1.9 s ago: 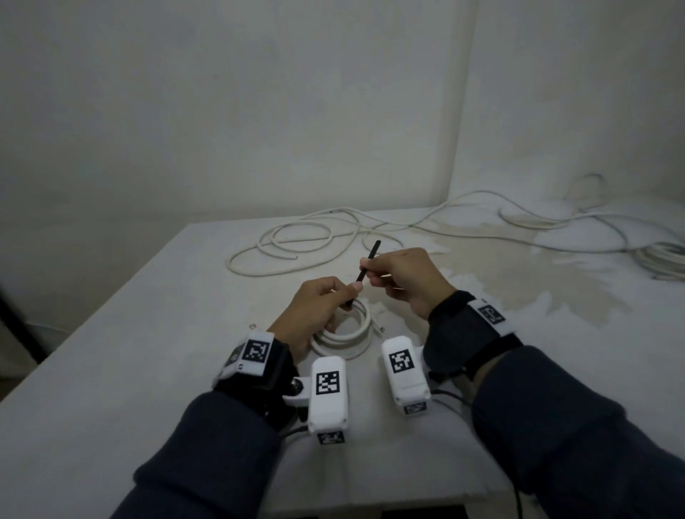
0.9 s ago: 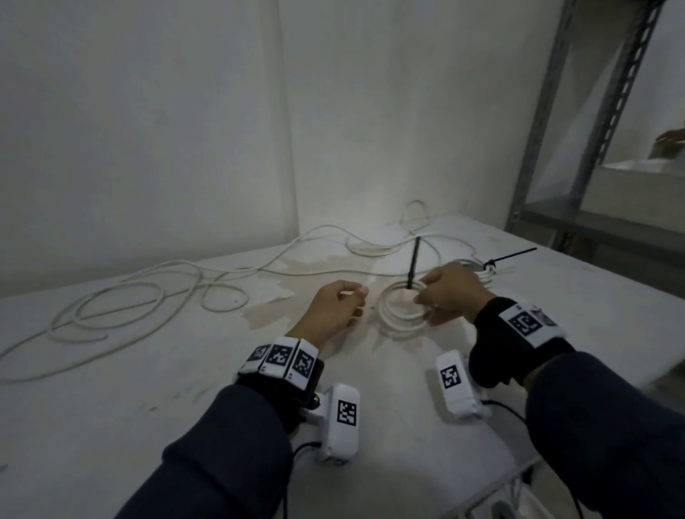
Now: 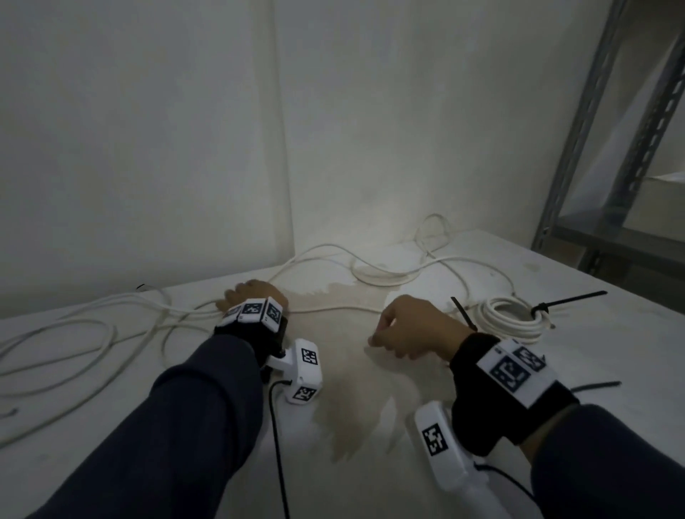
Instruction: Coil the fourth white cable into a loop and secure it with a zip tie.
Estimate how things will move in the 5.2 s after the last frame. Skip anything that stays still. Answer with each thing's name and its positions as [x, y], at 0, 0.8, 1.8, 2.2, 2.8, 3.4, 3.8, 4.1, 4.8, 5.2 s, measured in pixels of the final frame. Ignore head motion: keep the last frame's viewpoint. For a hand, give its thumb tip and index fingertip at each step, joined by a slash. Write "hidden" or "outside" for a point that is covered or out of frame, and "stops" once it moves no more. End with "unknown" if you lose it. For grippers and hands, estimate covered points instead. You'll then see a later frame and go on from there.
long white cable: [91, 342] [112, 286] [109, 497] outside [33, 455] outside outside outside outside outside
left hand: [272, 298]/[255, 292] [179, 264]/[188, 262] outside outside outside outside outside outside outside outside
right hand: [368, 339]/[382, 346] [373, 274]/[366, 257] [297, 426]/[273, 429] [230, 399]/[244, 375] [315, 360]/[335, 350] [178, 309]/[149, 280] [190, 314]/[166, 324] [285, 396]/[278, 386] [226, 341]/[211, 351] [234, 349]/[222, 351]

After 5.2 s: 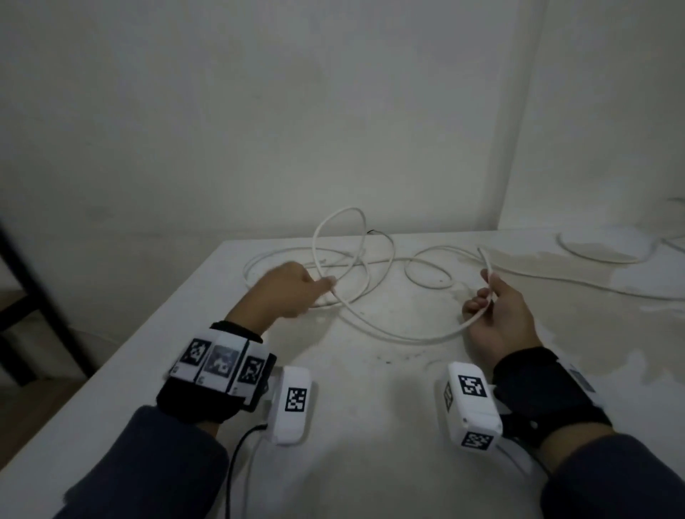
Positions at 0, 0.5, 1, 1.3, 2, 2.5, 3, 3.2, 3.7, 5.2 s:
long white cable: [337, 284] [341, 283] [365, 304] [376, 307] [373, 284] [379, 289] [389, 289] [392, 278] [387, 290] [386, 303]
left hand: [337, 272]/[313, 296] [389, 295]/[382, 294] [389, 294]/[407, 289] [401, 302]/[416, 327] [387, 289]/[405, 292] [392, 293]/[395, 281] [389, 283]/[381, 304] [398, 296]/[396, 300] [368, 279]/[375, 276] [401, 279]/[409, 289]
right hand: [487, 275]/[479, 274] [475, 276]/[477, 266] [409, 313]/[409, 320] [406, 305]/[421, 304] [395, 323]/[422, 290] [407, 331]/[426, 298] [412, 329]/[406, 294] [434, 277]/[434, 261] [448, 264]/[441, 285] [410, 262]/[425, 287]

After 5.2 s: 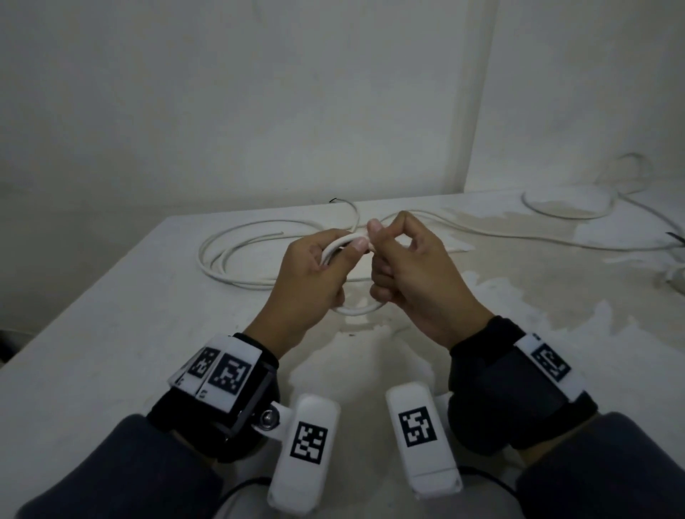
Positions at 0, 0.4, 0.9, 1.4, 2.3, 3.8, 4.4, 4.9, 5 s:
long white cable: [345, 268] [345, 265] [351, 261] [349, 270] [387, 250] [351, 270] [352, 284] [353, 281] [345, 279]
left hand: [360, 239]/[370, 249] [352, 237]/[362, 243] [345, 219]/[359, 235] [348, 223]/[355, 253] [331, 273]/[323, 269] [314, 224]/[322, 201] [347, 241]/[369, 229] [339, 230]/[342, 265] [333, 229]/[350, 259]
right hand: [369, 218]/[387, 246] [361, 268]/[365, 230] [354, 235]/[355, 247] [366, 219]/[369, 255] [453, 217]/[439, 233] [382, 231]/[383, 258] [355, 247]/[366, 260] [375, 234]/[353, 238] [377, 232]/[360, 253]

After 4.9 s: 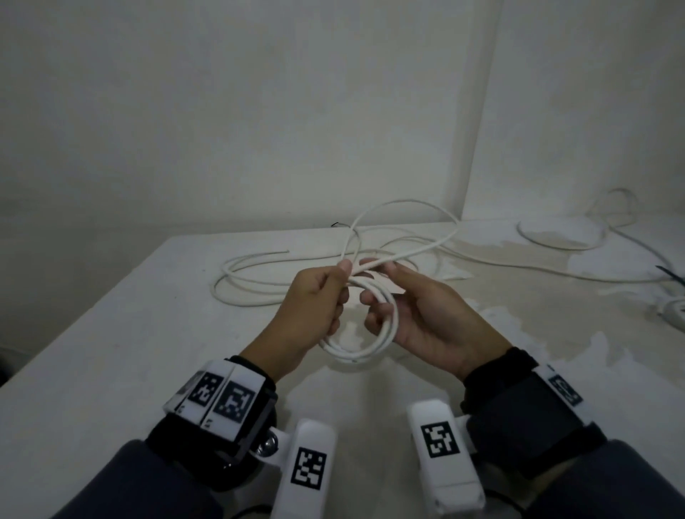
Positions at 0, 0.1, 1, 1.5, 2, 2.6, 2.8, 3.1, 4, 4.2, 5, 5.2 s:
long white cable: [359, 308] [351, 306] [348, 296] [348, 292] [349, 297] [398, 254] [379, 259] [393, 283] [392, 291] [375, 295] [362, 297] [351, 304]
left hand: [347, 258]/[348, 292] [340, 257]/[355, 286] [341, 250]/[346, 268] [318, 239]/[330, 256] [318, 244]/[336, 259] [384, 298]/[405, 357] [386, 319]/[402, 333] [362, 280]/[349, 265] [349, 304]/[352, 295] [342, 280]/[345, 273] [333, 268]/[348, 256] [312, 268]/[331, 258]
right hand: [381, 263]/[359, 267] [383, 261]/[366, 280] [386, 264]/[390, 273] [365, 284]/[376, 285] [366, 280]/[346, 290] [436, 218]/[437, 251] [424, 224]/[419, 254] [442, 266]/[435, 279] [438, 273]/[433, 278] [410, 269]/[407, 281] [389, 261]/[373, 276] [371, 267]/[357, 284]

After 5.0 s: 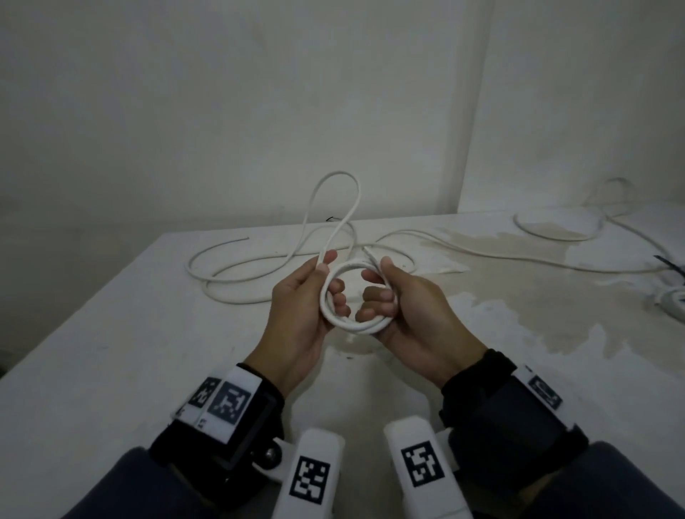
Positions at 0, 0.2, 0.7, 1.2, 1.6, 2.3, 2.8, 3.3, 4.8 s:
long white cable: [355, 293] [345, 300] [348, 307] [354, 303] [349, 301] [341, 298] [326, 292] [329, 296] [388, 274]
left hand: [326, 263]/[341, 251] [305, 264]/[323, 253] [324, 270]/[335, 284] [339, 260]/[366, 265] [354, 248]/[362, 268] [358, 256]/[340, 283] [315, 239]/[323, 260] [321, 243]/[318, 267] [295, 256]/[299, 245]
right hand: [383, 255]/[367, 271] [364, 262]/[350, 279] [361, 274]/[350, 270] [367, 266]/[359, 224] [356, 255]/[353, 253] [386, 244]/[383, 245] [354, 274]/[351, 273] [350, 275]/[326, 272] [426, 244]/[419, 263]

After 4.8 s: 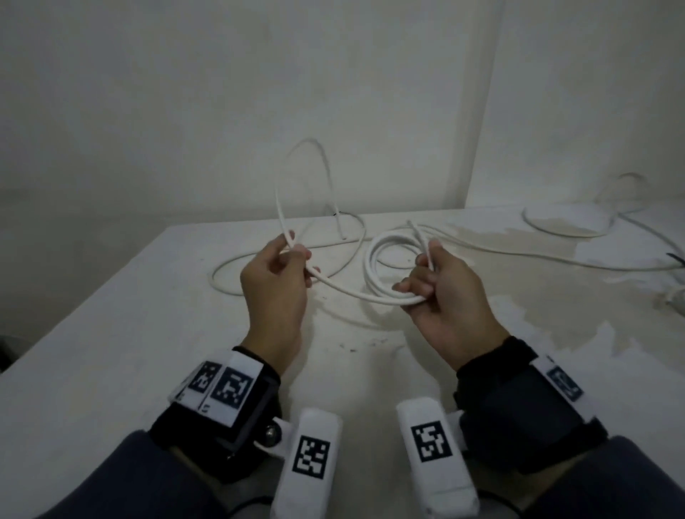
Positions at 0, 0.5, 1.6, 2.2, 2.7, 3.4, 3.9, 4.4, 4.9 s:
long white cable: [393, 268] [391, 266] [367, 306] [347, 299] [334, 281] [337, 291] [387, 243] [404, 246] [403, 257]
left hand: [299, 248]/[304, 237] [301, 243]/[311, 223] [352, 264]/[378, 256] [350, 250]/[360, 253] [322, 230]/[336, 236] [325, 221]/[336, 254] [340, 257]/[355, 301] [378, 290]/[388, 285] [357, 268]/[357, 253]
right hand: [432, 237]/[424, 257] [430, 241]/[424, 258] [370, 255]/[374, 288] [368, 254]/[369, 246] [373, 250]/[362, 250] [356, 259]/[327, 280] [419, 213]/[409, 228] [443, 216]/[437, 235] [447, 221]/[439, 257]

